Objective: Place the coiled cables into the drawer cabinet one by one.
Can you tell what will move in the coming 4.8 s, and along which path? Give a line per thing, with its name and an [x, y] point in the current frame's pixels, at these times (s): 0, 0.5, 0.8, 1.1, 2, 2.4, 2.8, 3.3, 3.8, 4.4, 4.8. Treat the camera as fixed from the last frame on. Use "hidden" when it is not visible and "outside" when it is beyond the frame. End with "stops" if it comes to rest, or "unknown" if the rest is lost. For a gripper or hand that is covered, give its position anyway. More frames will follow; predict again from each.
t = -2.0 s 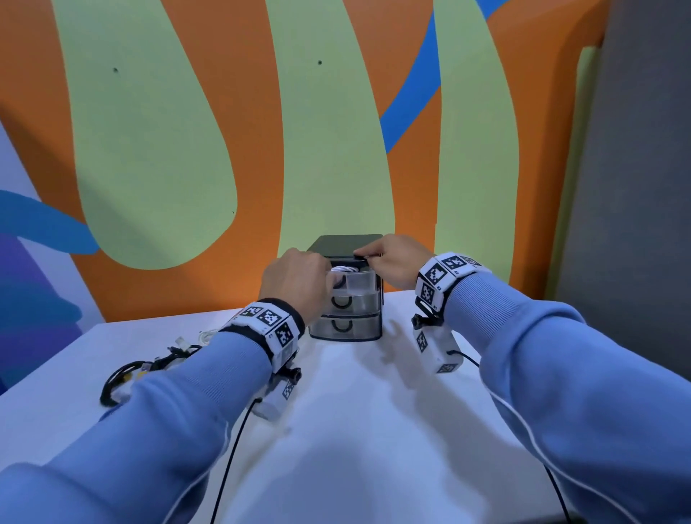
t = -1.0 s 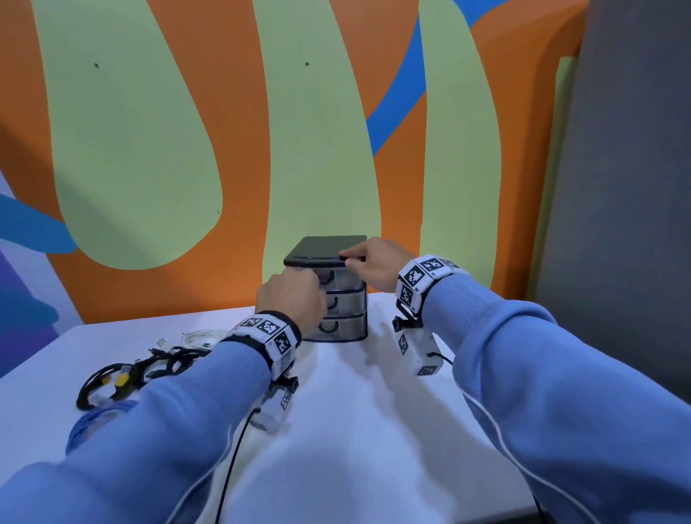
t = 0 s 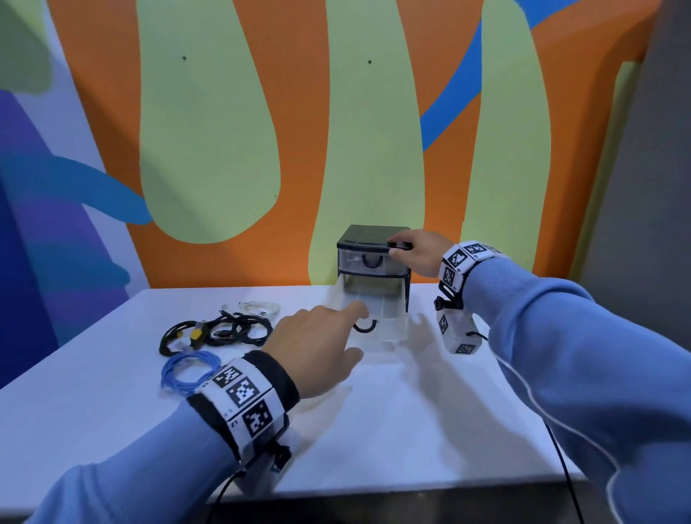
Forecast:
coiled black cable: [252, 328] [252, 328] [252, 328] hidden hidden hidden [361, 293] [361, 293] [361, 293] [361, 293] hidden
coiled white cable: [258, 310] [258, 310] [258, 310] [258, 310] [258, 310] [258, 310] hidden hidden hidden [373, 308] [373, 308]

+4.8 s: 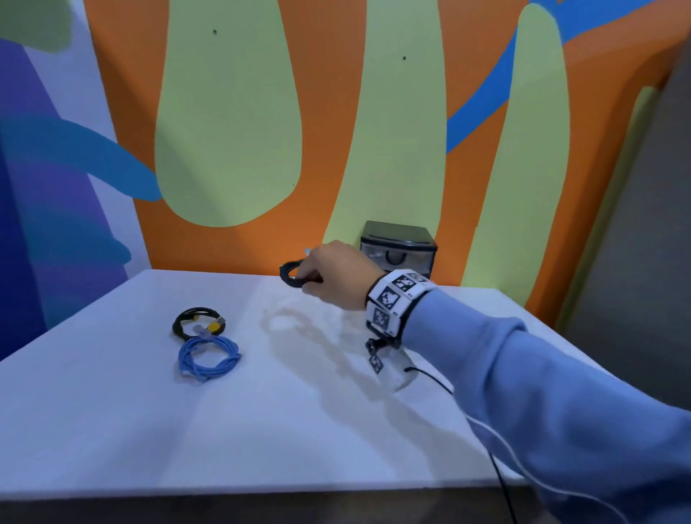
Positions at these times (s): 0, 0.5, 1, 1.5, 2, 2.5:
translucent drawer with black handle: [393, 306] [393, 306] [393, 306] [418, 298] [417, 280] [417, 280]

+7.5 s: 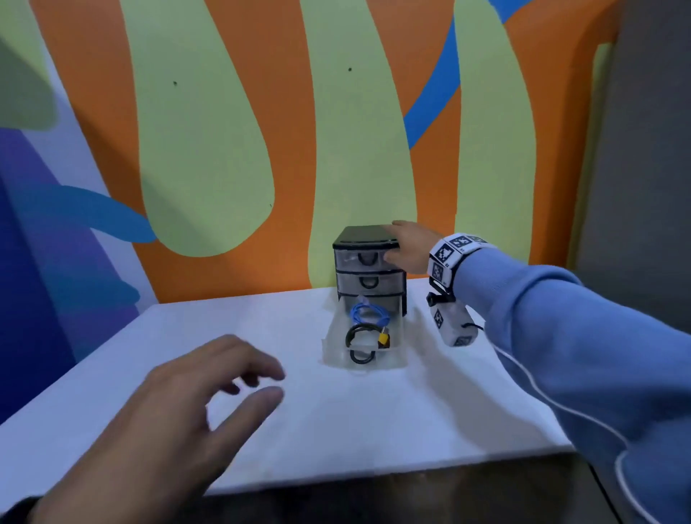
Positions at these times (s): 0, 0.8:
translucent drawer with black handle: [365, 341] [379, 311]

